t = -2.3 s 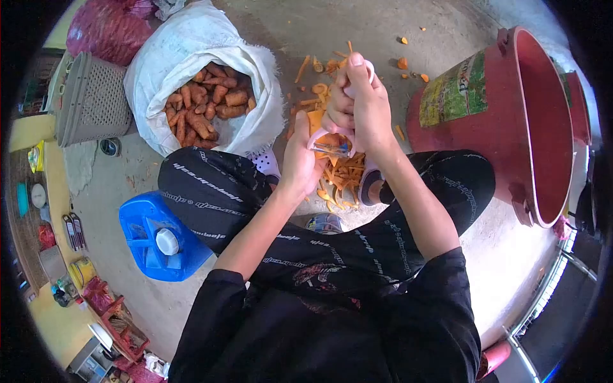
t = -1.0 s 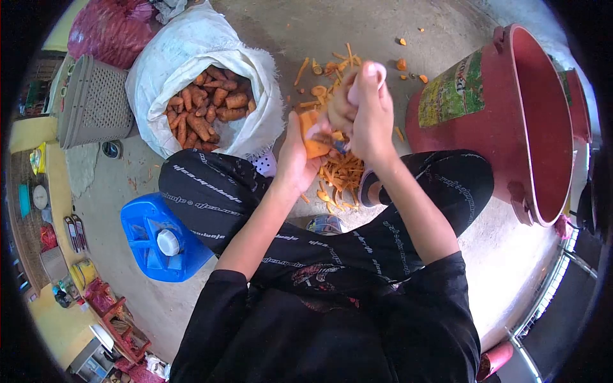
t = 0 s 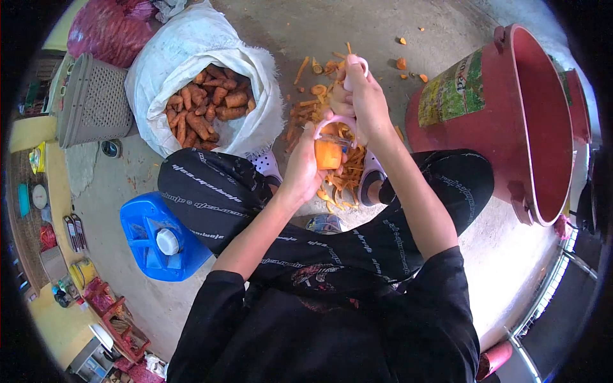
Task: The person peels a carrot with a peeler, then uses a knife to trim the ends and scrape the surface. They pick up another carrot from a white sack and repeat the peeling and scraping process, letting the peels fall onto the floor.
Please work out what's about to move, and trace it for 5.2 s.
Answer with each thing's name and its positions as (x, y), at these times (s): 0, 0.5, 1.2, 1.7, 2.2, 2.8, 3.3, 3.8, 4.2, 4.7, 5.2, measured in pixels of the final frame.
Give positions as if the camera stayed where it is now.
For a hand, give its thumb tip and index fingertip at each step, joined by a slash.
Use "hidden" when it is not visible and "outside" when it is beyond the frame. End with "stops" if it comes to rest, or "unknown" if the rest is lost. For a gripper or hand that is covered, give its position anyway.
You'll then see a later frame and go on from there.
short thick carrot: (328, 147) (324, 141) (324, 149) (320, 141) (326, 149) (323, 140) (326, 146) (320, 137) (323, 137) (335, 146) (320, 135)
pink Y-shaped peeler: (346, 102) (358, 76) (351, 76) (357, 100) (351, 90) (354, 103) (347, 96) (361, 76) (342, 116) (349, 82) (342, 113)
left hand: (309, 122)/(337, 121) (306, 117)/(327, 121) (307, 124)/(334, 132) (308, 119)/(327, 119) (307, 123)/(338, 130) (302, 116)/(329, 121) (303, 118)/(332, 128) (302, 115)/(323, 120) (297, 117)/(323, 129) (318, 122)/(345, 130) (304, 117)/(322, 118)
right hand: (352, 59)/(345, 79) (354, 50)/(356, 58) (353, 46)/(350, 57) (363, 60)/(354, 76) (362, 53)/(356, 71) (359, 60)/(357, 79) (354, 56)/(352, 76) (349, 57)/(357, 63) (348, 72)/(340, 96) (342, 54)/(347, 66) (344, 73)/(339, 93)

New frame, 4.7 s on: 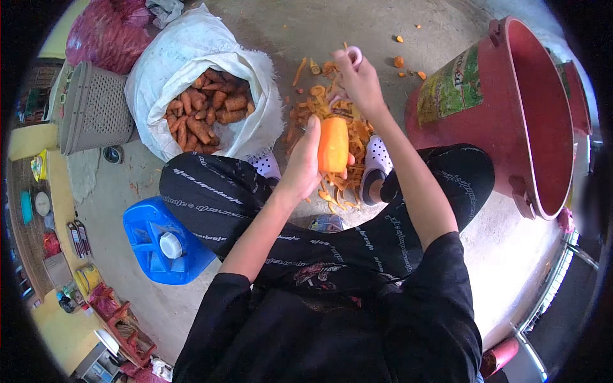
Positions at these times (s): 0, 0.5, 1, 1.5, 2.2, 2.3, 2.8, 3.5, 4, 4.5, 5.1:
short thick carrot: (333, 146) (318, 135) (331, 149) (317, 137) (327, 146) (325, 144) (321, 140) (320, 140) (327, 146) (326, 144) (333, 152)
pink Y-shaped peeler: (345, 81) (337, 112) (356, 82) (348, 94) (361, 76) (362, 73) (337, 114) (358, 82) (345, 102) (364, 83) (358, 77)
left hand: (315, 122)/(343, 129) (301, 118)/(320, 118) (308, 122)/(339, 131) (302, 118)/(323, 118) (304, 119)/(338, 131) (304, 117)/(335, 128) (299, 117)/(321, 128) (302, 118)/(327, 120) (308, 119)/(333, 128) (305, 118)/(336, 123) (314, 123)/(348, 127)
right hand: (337, 54)/(343, 66) (337, 72)/(334, 92) (364, 41)/(358, 60) (359, 51)/(350, 70) (348, 56)/(361, 62) (351, 58)/(365, 63) (337, 72)/(334, 94) (378, 40)/(362, 55) (348, 59)/(342, 79) (382, 42)/(367, 59) (357, 50)/(357, 62)

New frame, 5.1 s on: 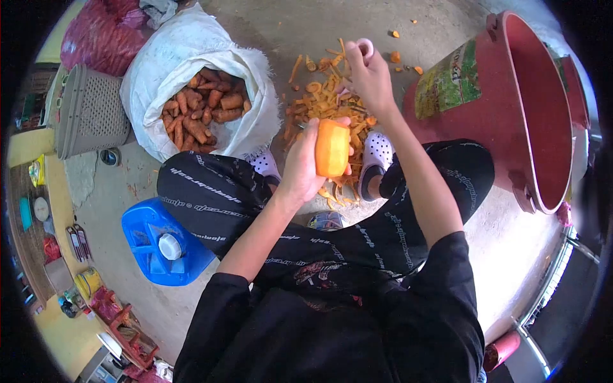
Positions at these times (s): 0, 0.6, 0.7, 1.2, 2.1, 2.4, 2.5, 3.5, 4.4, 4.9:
short thick carrot: (331, 148) (317, 137) (314, 135) (301, 131) (300, 121) (335, 103) (385, 77) hidden hidden hidden
pink Y-shaped peeler: (355, 72) (346, 102) (339, 109) (354, 72) (321, 116) (361, 100) (425, 83) hidden (344, 109) (344, 109)
blue-handled knife: (328, 142) (328, 142) (328, 142) (328, 142) (328, 142) (328, 142) (328, 142) (328, 142) (324, 136) (337, 84)
longer tapered carrot: hidden hidden hidden hidden hidden hidden hidden hidden (235, 76) (284, 108)
left hand: (311, 120)/(346, 123) (297, 113)/(322, 114) (294, 113)/(318, 113) (280, 110)/(299, 113) (273, 110)/(284, 104) (267, 100)/(281, 96) (231, 100)/(244, 95) (252, 129)/(244, 132) (242, 76)/(241, 69) (278, 86)/(282, 81)
right hand: (354, 45)/(354, 57) (341, 65)/(341, 78) (332, 75)/(332, 89) (337, 66)/(349, 65) (295, 148)/(302, 113) (338, 121)/(336, 81) (383, 96)/(391, 53) (535, 91)/(541, 83) (332, 140)/(333, 134) (345, 93)/(344, 89)

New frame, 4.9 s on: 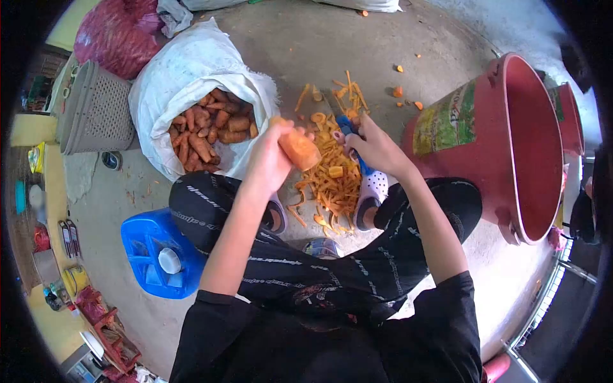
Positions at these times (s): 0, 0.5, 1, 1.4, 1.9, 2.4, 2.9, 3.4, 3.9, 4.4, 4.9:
blue-handled knife: (345, 125) (341, 140) (333, 147) (325, 154) (364, 121) (344, 127) (334, 140) (336, 140) (329, 149) (332, 157) (346, 138)
longer tapered carrot: (295, 145) (318, 153) (322, 157) (317, 153) (305, 146) (318, 141) (318, 151) (318, 150) (316, 151) (318, 153) (299, 148)
left hand: (292, 124)/(295, 119) (327, 164)/(319, 144) (326, 165)/(325, 151) (324, 164)/(320, 152) (311, 143)/(309, 142) (326, 156)/(311, 128) (326, 162)/(317, 138) (324, 157)/(315, 138) (322, 159)/(312, 146) (322, 163)/(316, 141) (316, 156)/(297, 138)
right hand: (351, 135)/(351, 130) (323, 163)/(356, 157) (317, 165)/(348, 157) (314, 166)/(343, 166) (352, 131)/(373, 138) (335, 136)/(341, 131) (314, 173)/(354, 155) (315, 169)/(354, 157) (311, 170)/(347, 165) (315, 170)/(349, 167) (339, 134)/(357, 149)

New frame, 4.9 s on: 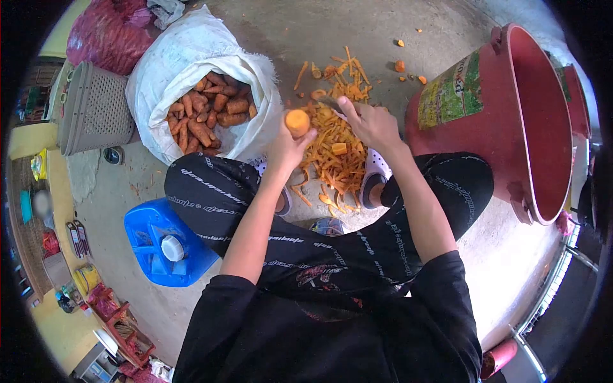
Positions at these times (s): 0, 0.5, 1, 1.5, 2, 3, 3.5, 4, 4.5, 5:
pink Y-shaped peeler: (345, 119) (345, 119) (347, 118) (347, 112) (363, 107) (367, 103) (354, 113) (357, 71) (350, 115) (344, 113)
blue-handled knife: (347, 111) (341, 139) (337, 162) stops
longer tapered carrot: (297, 124) (317, 134) (317, 137) (322, 143) (325, 143) (327, 147) (337, 155) (334, 141) (320, 130) (321, 131)
left hand: (315, 130)/(295, 113) (314, 120)/(321, 124) (310, 125)/(320, 127) (317, 129)/(325, 133) (317, 124)/(329, 125) (310, 130)/(328, 124) (322, 127)/(341, 130) (319, 118)/(340, 124) (307, 110)/(321, 120) (312, 111)/(329, 108)
right hand: (337, 105)/(358, 122) (334, 143)/(342, 137) (348, 124)/(350, 118) (340, 109)/(348, 110) (378, 67)/(363, 77) (383, 61)/(376, 76) (360, 69)/(358, 84) (350, 57)/(353, 61) (367, 72)/(356, 86) (352, 70)/(350, 88)

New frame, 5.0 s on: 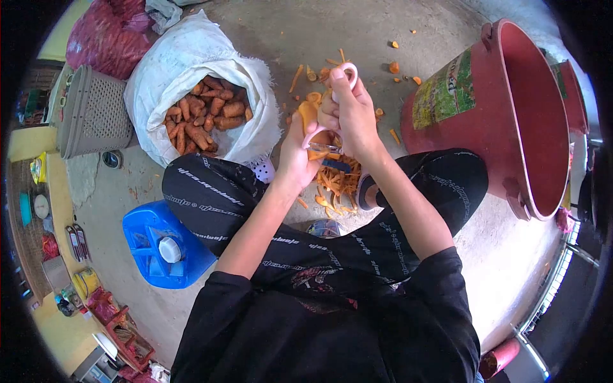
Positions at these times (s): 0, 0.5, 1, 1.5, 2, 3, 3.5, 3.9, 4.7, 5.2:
pink Y-shaped peeler: (333, 111) (355, 80) (333, 118) (333, 116) (337, 102) (333, 118) (331, 116) (345, 82) (333, 115) (361, 67)
longer tapered carrot: (312, 130) (334, 154) (309, 134) (309, 131) (317, 137) (306, 138) (309, 134) (328, 151) (319, 141) (319, 141)
left hand: (304, 111)/(321, 108) (318, 129)/(342, 142) (295, 120)/(313, 118) (300, 118)/(309, 124) (301, 121)/(322, 122) (293, 120)/(311, 121) (300, 122)/(313, 117) (315, 131)/(337, 133) (306, 122)/(322, 122) (306, 123)/(325, 128)
right hand: (340, 69)/(340, 87) (354, 51)/(357, 61) (339, 82)/(335, 93) (338, 77)/(338, 89) (337, 68)/(338, 79) (342, 81)/(335, 92) (331, 79)/(333, 92) (346, 55)/(347, 67) (334, 78)/(337, 91) (352, 61)/(361, 59)

